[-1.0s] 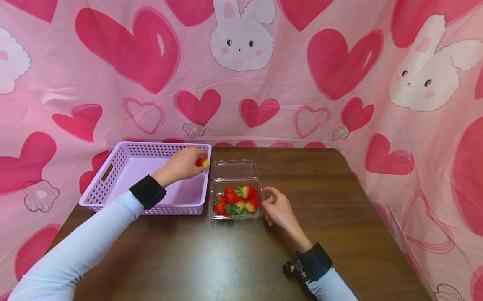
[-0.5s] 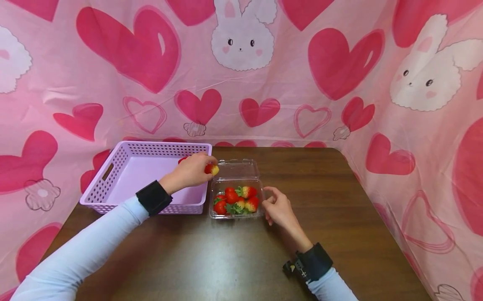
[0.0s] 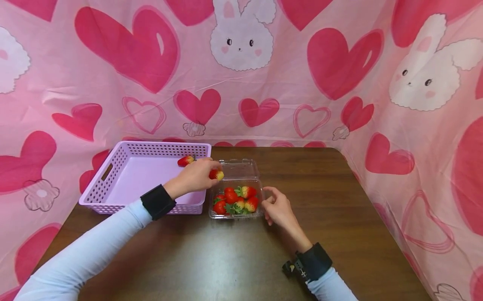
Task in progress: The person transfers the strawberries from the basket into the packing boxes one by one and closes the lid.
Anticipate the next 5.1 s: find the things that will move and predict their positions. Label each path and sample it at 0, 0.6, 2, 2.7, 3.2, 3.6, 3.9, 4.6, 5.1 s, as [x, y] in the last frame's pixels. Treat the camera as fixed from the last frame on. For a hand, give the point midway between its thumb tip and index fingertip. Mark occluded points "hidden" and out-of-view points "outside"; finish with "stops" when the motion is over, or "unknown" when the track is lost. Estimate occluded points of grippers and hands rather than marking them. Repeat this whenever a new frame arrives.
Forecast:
red and yellow strawberry: [217, 175] [222, 180] [224, 186] [222, 189] stops
left hand: [220, 177] [226, 183] [227, 189] [225, 186] [226, 183] [221, 171] [211, 158] [199, 152] [193, 153]

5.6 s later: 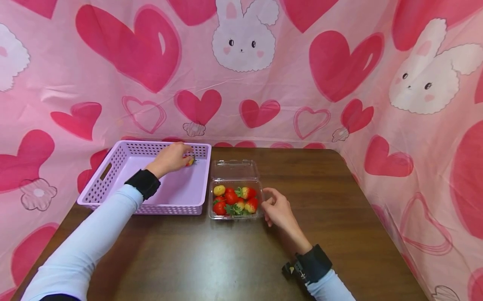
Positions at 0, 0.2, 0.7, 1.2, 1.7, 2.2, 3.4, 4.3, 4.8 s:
left hand: [190, 155] [190, 156] [189, 162] [188, 164] [186, 166] [185, 168] [187, 166] [191, 166] [195, 164]

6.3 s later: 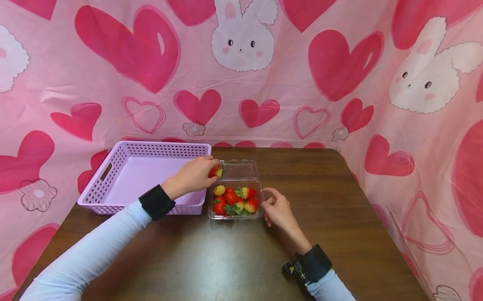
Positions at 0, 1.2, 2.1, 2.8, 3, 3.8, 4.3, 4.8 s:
red and yellow strawberry: [217, 171] [235, 188] [238, 191] [241, 195] stops
clear plastic clamshell box: [235, 196] [235, 196] [235, 196] [235, 196] [235, 196] [239, 198] [242, 199] [245, 201]
left hand: [219, 175] [233, 189] [238, 192] [230, 188] [224, 189] [220, 196] [218, 198] [219, 202]

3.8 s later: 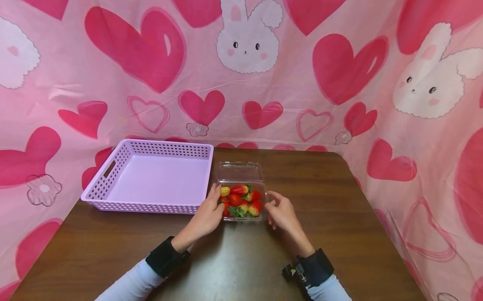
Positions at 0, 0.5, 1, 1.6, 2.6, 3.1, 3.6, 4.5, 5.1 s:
clear plastic clamshell box: [240, 198] [243, 200] [246, 202] [247, 202] [247, 197] [247, 198] [249, 200] [249, 208] [249, 207]
left hand: [221, 196] [219, 198] [220, 202] [221, 190] [221, 185] [222, 181] [218, 176] [223, 189] [222, 213]
right hand: [267, 201] [269, 201] [272, 199] [273, 194] [273, 192] [272, 193] [277, 184] [275, 193] [275, 193]

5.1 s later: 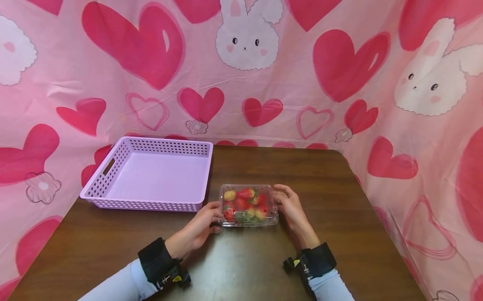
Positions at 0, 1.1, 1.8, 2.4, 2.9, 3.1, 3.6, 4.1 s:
left hand: [222, 211] [218, 218] [218, 219] [218, 218] [218, 218] [218, 217] [216, 215] [213, 223]
right hand: [275, 191] [272, 207] [271, 209] [270, 209] [270, 209] [270, 209] [269, 209] [275, 205]

